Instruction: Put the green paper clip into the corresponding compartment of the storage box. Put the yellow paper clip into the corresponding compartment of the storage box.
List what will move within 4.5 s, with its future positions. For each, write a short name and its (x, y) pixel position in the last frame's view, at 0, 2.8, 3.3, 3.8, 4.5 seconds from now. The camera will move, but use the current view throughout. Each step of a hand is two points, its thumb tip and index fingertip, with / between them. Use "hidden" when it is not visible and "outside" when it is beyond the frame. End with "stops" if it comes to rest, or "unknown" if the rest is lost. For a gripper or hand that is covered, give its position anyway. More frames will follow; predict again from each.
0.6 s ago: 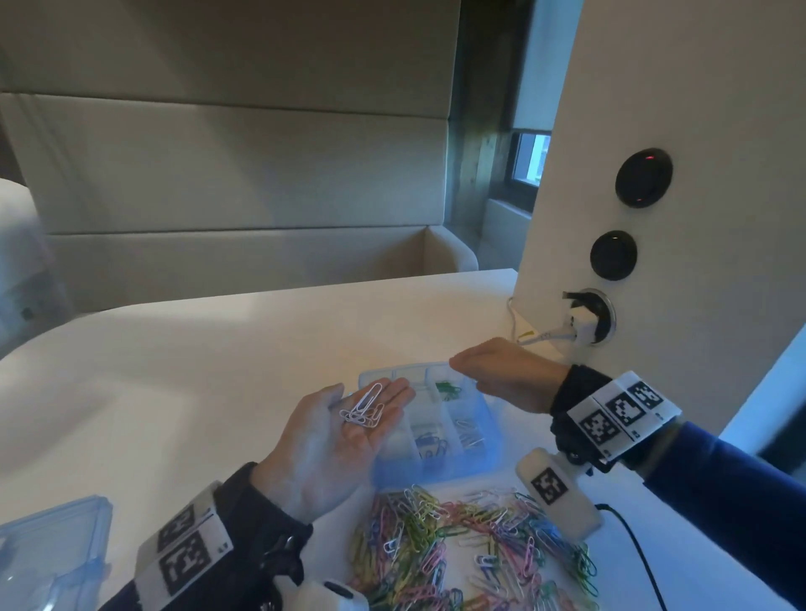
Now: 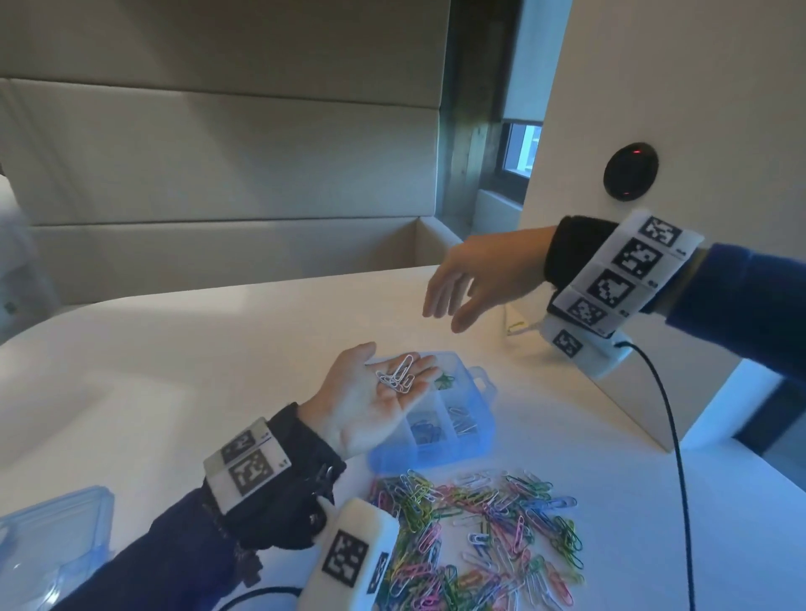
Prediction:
small bunch of mixed-color paper clips: hidden hidden (417, 519) (435, 468) (406, 448)
right hand: (445, 331)/(421, 317) (490, 540)/(452, 475) (430, 557)/(379, 489) (427, 496)/(414, 485) (420, 459)/(395, 429)

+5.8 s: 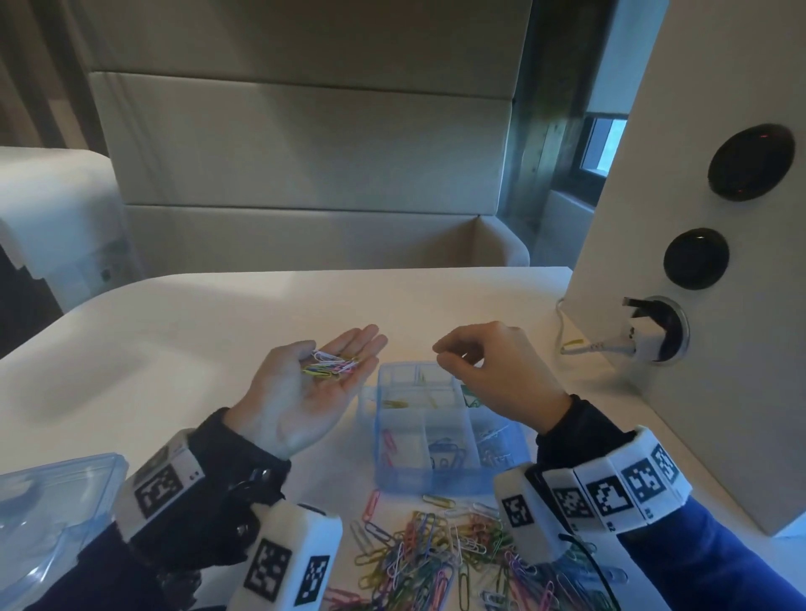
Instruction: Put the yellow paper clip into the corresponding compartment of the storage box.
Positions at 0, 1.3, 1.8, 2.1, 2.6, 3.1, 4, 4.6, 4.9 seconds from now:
small bunch of mixed-color paper clips: (327, 365) (403, 371) (383, 370) (406, 376) (413, 378) (414, 384) (406, 380) (373, 363) (386, 372)
left hand: (324, 342)/(368, 333) (387, 343)/(441, 352) (370, 345)/(411, 350) (389, 342)/(449, 357) (398, 342)/(455, 357) (403, 345)/(456, 359) (394, 345)/(448, 360) (359, 338)/(399, 337) (369, 339)/(428, 346)
right hand: (440, 350)/(432, 350) (429, 351)/(416, 350) (446, 343)/(434, 338) (426, 364)/(420, 363) (422, 363)/(415, 359) (423, 364)/(427, 369) (429, 385)/(421, 376) (437, 348)/(432, 337) (408, 367)/(392, 353)

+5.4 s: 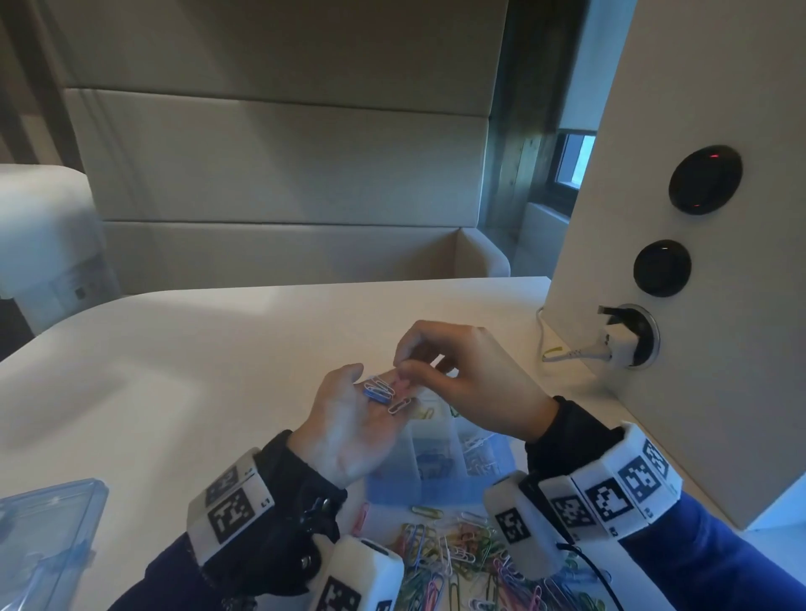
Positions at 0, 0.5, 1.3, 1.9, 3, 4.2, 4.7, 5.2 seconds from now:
small bunch of mixed-color paper clips: (384, 394) (376, 380) (406, 405) (429, 424) (468, 417) hidden hidden hidden
left hand: (366, 362)/(418, 369) (364, 345)/(420, 359) (394, 349)/(457, 375) (413, 369)/(468, 388) (452, 397)/(477, 408) (440, 384)/(465, 381) unknown
right hand: (403, 362)/(402, 368) (395, 391)/(387, 384) (413, 402)/(408, 402) (433, 425)/(424, 416) (447, 398)/(460, 408) (493, 440)/(470, 443) (471, 598)/(429, 510) outside/(372, 556)

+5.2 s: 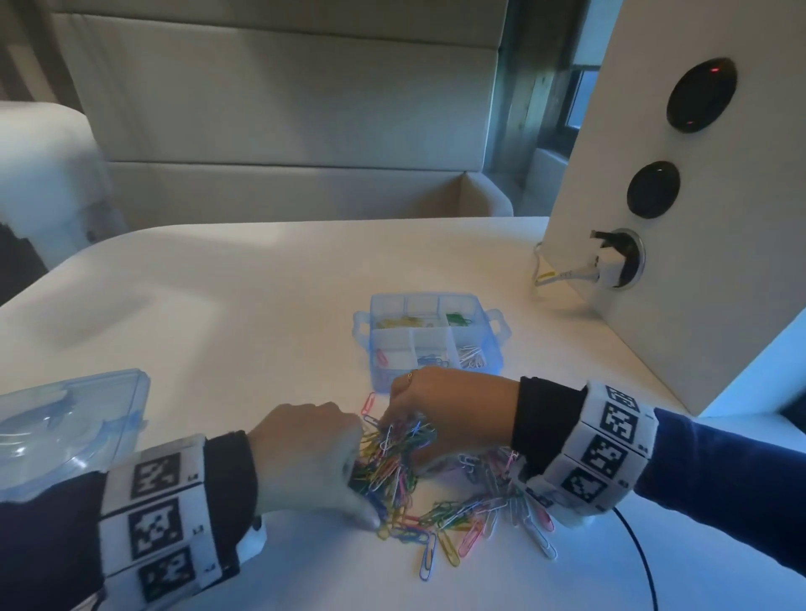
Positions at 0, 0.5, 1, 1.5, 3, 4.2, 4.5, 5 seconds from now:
handful of mixed-color paper clips: (403, 443) (422, 425) (428, 368) (416, 370) (387, 318) (405, 325) stops
left hand: (342, 452)/(341, 442) (410, 424)/(356, 445) (392, 316)/(422, 365) (427, 336)/(464, 344) (385, 288)/(425, 291) (390, 282)/(442, 298) (390, 284)/(439, 293) (392, 289)/(442, 301)
right hand: (407, 470)/(378, 427) (419, 433)/(412, 417) (422, 377)/(418, 367) (440, 358)/(413, 341) (422, 305)/(417, 300) (424, 305)/(414, 306) (420, 312)/(419, 310) (425, 304)/(421, 305)

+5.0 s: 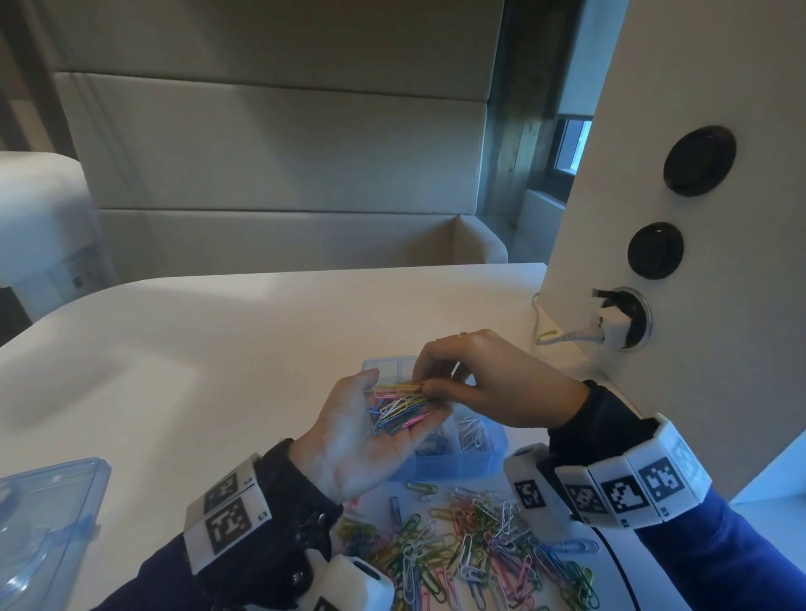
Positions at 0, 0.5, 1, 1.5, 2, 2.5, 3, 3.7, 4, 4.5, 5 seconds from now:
handful of mixed-color paper clips: (398, 408) (396, 407) (368, 394) (316, 351) (321, 356) (327, 361) (314, 350) (298, 340) (300, 340) (294, 334) (296, 333)
few yellow paper clips: hidden hidden (427, 365) (416, 345) (409, 344) (396, 388) stops
left hand: (384, 365)/(439, 382) (387, 362)/(433, 377) (376, 361)/(411, 359) (319, 321)/(354, 304) (324, 327)/(362, 309) (329, 332)/(367, 316) (317, 322)/(354, 305) (300, 312)/(335, 290) (306, 310)/(339, 289) (302, 306)/(334, 283) (303, 306)/(336, 282)
right hand: (421, 384)/(416, 384) (424, 381)/(418, 382) (431, 360)/(425, 362) (431, 337)/(424, 341) (421, 348)/(392, 325) (404, 367)/(400, 368) (404, 364)/(394, 373) (387, 388)/(376, 395) (377, 400)/(374, 397) (414, 362)/(416, 355) (372, 434)/(390, 429)

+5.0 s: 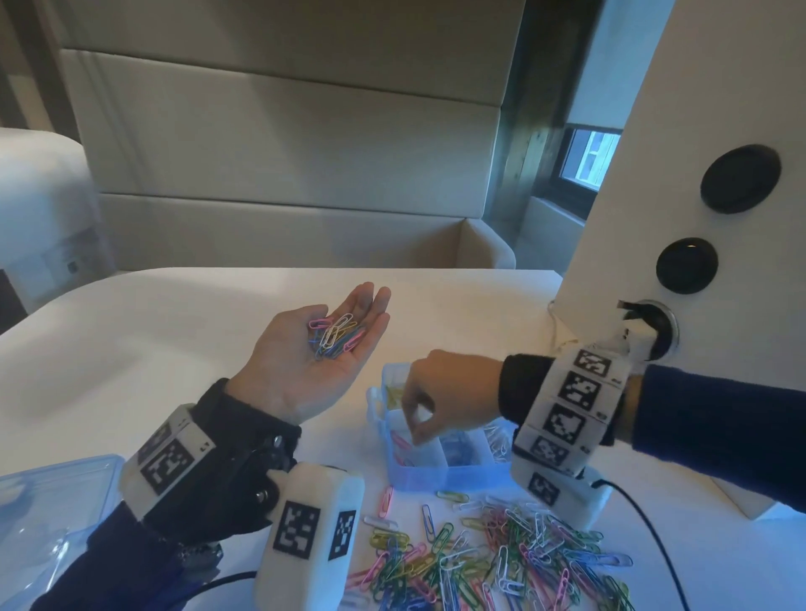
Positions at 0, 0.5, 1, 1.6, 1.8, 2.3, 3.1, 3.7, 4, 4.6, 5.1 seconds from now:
handful of mixed-color paper clips: (334, 334) (331, 329) (333, 331) (337, 334) (341, 338) (343, 340) (347, 344) hidden hidden hidden hidden
left hand: (341, 306)/(377, 284) (337, 299)/(373, 277) (338, 300)/(375, 278) (344, 304)/(380, 283) (348, 308)/(384, 287) (351, 309)/(386, 291) (355, 316)/(389, 297) (456, 377)/(435, 409) (444, 448)/(451, 447) (428, 430)/(434, 423) (421, 433)/(428, 416)
right hand: (404, 440)/(422, 435) (401, 453)/(411, 443) (402, 442)/(425, 440) (444, 419)/(466, 410) (443, 435)/(467, 435) (437, 476)/(446, 474) (445, 462)/(437, 465) (449, 462)/(445, 469) (454, 464)/(446, 469) (457, 463)/(445, 460) (457, 467)/(448, 453)

